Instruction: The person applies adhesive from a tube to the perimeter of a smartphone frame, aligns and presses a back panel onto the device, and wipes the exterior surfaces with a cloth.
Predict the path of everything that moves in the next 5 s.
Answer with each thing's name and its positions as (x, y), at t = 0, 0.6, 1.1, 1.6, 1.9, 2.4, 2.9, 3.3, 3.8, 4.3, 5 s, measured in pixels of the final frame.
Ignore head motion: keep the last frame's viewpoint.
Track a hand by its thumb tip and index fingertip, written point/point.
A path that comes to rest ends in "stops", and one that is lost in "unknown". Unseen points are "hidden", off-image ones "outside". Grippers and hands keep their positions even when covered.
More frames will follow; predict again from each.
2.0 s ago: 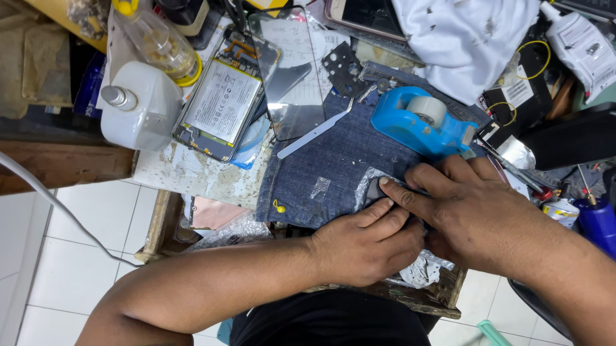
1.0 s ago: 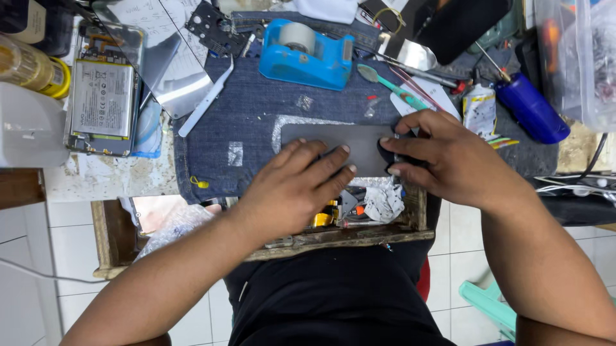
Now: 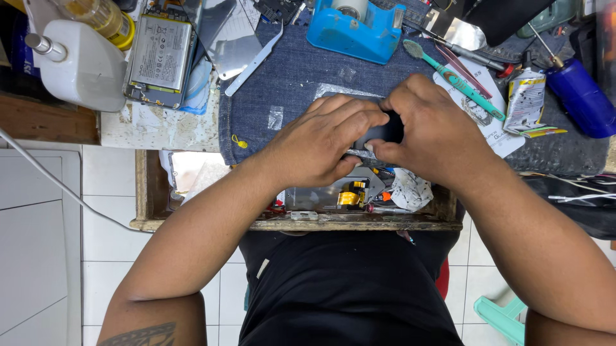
black smartphone: (377, 130) (374, 130) (374, 130) (380, 119) (383, 118) (379, 120) (381, 116) (379, 123) (380, 122) (365, 108) (450, 32)
bubble wrap sleeve: (351, 115) (351, 115) (351, 115) (351, 115) (351, 115) (351, 115) (351, 115) (351, 115) (351, 115) (351, 115) (386, 99)
left hand: (358, 167)/(383, 119) (353, 166)/(382, 119) (356, 169)/(380, 127) (349, 169)/(363, 147) (351, 161)/(363, 146) (348, 167)/(361, 142) (353, 161)/(364, 135) (355, 165)/(373, 132) (350, 167)/(369, 128) (340, 161)/(364, 85) (349, 162)/(354, 149)
right hand: (377, 149)/(391, 115) (364, 149)/(382, 109) (385, 140)/(382, 116) (387, 165)/(370, 146) (385, 167)/(368, 144) (392, 175)/(395, 129) (397, 163)/(399, 128) (399, 167)/(397, 130) (405, 171)/(405, 133) (417, 152)/(402, 113) (498, 54)/(494, 30)

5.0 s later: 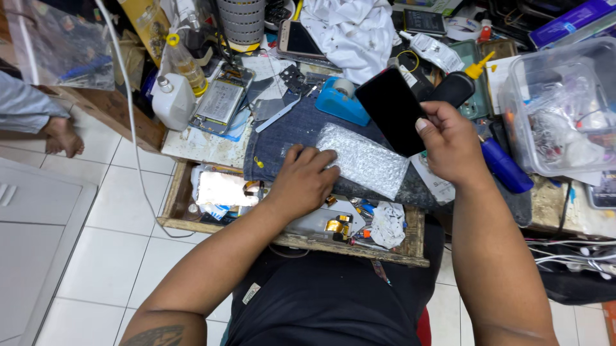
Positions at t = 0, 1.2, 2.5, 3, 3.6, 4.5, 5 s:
black smartphone: (395, 111) (380, 146) (357, 159) (363, 163) (365, 157) stops
small stained white cloth with blue trim: (388, 224) (388, 224) (388, 224) (388, 224) (388, 224) (409, 232) (429, 237)
bubble wrap sleeve: (362, 160) (352, 164) (360, 175) stops
left hand: (331, 184)/(335, 173) (330, 184)/(336, 168) (336, 183)/(350, 161) (342, 184)/(349, 160) (254, 199)/(253, 194) (383, 246)/(386, 217) (347, 224)/(342, 220)
right hand: (420, 121)/(417, 110) (402, 151)/(392, 139) (379, 179)/(378, 164) (408, 183)/(399, 165) (479, 233)/(480, 226) (435, 230)/(428, 226) (450, 228)/(449, 218)

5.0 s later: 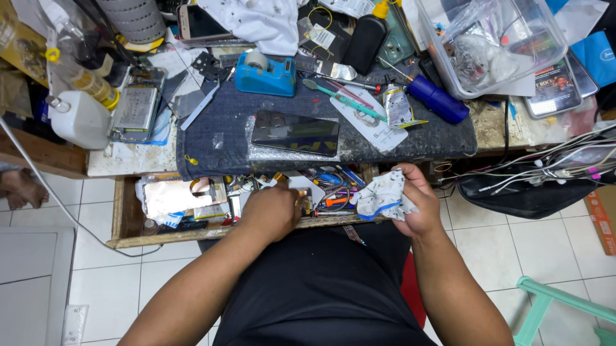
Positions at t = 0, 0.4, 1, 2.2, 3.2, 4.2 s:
small stained white cloth with blue trim: (383, 195) (367, 197) (351, 205) (373, 202) (388, 191) (371, 192)
left hand: (300, 204)/(295, 201) (347, 199)/(350, 190) (355, 174)/(345, 170) (389, 162)/(388, 159) (358, 193)/(381, 191) (366, 183)/(373, 167)
right hand: (400, 181)/(397, 171) (378, 178)/(375, 170) (373, 185)/(362, 179) (386, 203)/(370, 205) (400, 188)/(400, 177) (400, 180)/(405, 163)

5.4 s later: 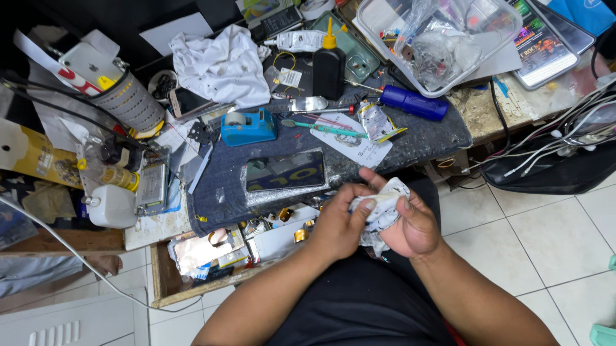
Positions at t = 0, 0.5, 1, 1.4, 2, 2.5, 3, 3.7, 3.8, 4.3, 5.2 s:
black smartphone: (285, 171) (285, 171) (285, 171) (285, 171) (285, 171) (285, 171) (285, 171) (285, 171) (285, 171) (280, 184) (286, 182)
small stained white cloth with blue trim: (380, 209) (388, 210) (405, 195) (405, 202) (402, 203) (401, 202) (416, 184) (338, 213) (333, 209) (331, 203) (321, 200)
black squeeze bottle with yellow nozzle: (328, 71) (330, 74) (341, 95) (354, 129) (356, 123) (352, 123) (241, 179) (183, 191) stops
left hand: (373, 202)/(369, 195) (337, 80)/(314, 43) (342, 116)/(346, 81) (362, 154)/(379, 133) (366, 156)/(381, 143) (366, 155)/(378, 145) (264, 184)/(241, 159) (201, 203)/(177, 189) (242, 217)/(247, 201) (301, 192)/(312, 176) (301, 191)/(314, 180)
right hand: (404, 202)/(375, 178) (407, 182)/(400, 180) (419, 177)/(410, 172) (419, 188)/(405, 183) (416, 189)/(403, 185) (414, 188)/(401, 184) (431, 187)/(419, 193) (343, 214)/(334, 206) (341, 212)/(329, 206) (343, 210)/(326, 201) (333, 208)/(316, 201)

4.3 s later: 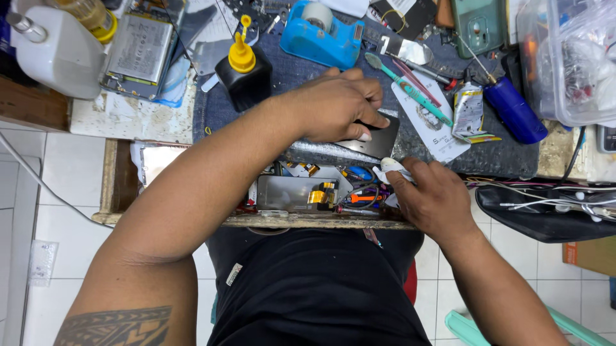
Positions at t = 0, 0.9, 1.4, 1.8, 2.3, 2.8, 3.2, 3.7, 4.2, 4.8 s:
black smartphone: (364, 132) (366, 129) (366, 129) (362, 128) (367, 117) (366, 117) (338, 124) (346, 122) (346, 131) (347, 129)
small stained white cloth with blue trim: (392, 175) (382, 165) (381, 165) (379, 168) (343, 145) (323, 142) (371, 192) (385, 192) (385, 194) (389, 197)
left hand: (364, 145)/(386, 132) (362, 143)/(385, 138) (364, 143)/(386, 136) (362, 137)/(391, 109) (357, 127)/(369, 99) (354, 121)/(360, 90) (310, 145)/(321, 78) (304, 158)/(338, 92) (304, 162)/(332, 104) (308, 164)/(334, 86)
right hand: (401, 188)/(390, 171) (391, 182)/(377, 165) (390, 182)/(377, 166) (389, 181)/(378, 167) (361, 163)/(343, 148) (341, 166)/(326, 148) (378, 202)/(373, 188) (393, 196)/(395, 186) (397, 196)/(398, 186) (399, 200)/(402, 193)

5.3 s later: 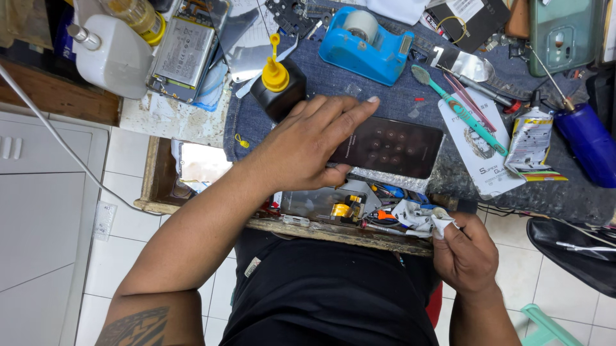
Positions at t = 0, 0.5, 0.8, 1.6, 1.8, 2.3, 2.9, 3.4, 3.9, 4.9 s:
black smartphone: (385, 145) (385, 139) (388, 138) (392, 138) (390, 137) (387, 138) (378, 137) (378, 135) (379, 134) (381, 126)
small stained white cloth with blue trim: (424, 218) (425, 220) (425, 222) (428, 189) (426, 188) (423, 183) (376, 175) (365, 173) (356, 174) (367, 171)
left hand: (343, 172)/(373, 100) (357, 183)/(370, 101) (360, 185)/(364, 98) (356, 181)/(388, 146) (352, 179)/(386, 148) (348, 180)/(386, 150) (346, 182)/(384, 150) (344, 182)/(385, 149) (341, 182)/(387, 146) (342, 170)/(376, 145)
right hand: (435, 226)/(439, 219) (437, 228)/(441, 222) (438, 232)/(444, 227) (444, 200)/(429, 183) (445, 198)/(427, 177) (438, 190)/(418, 173) (396, 194)/(376, 177) (385, 192)/(364, 176) (374, 190)/(354, 174) (381, 188)/(362, 173)

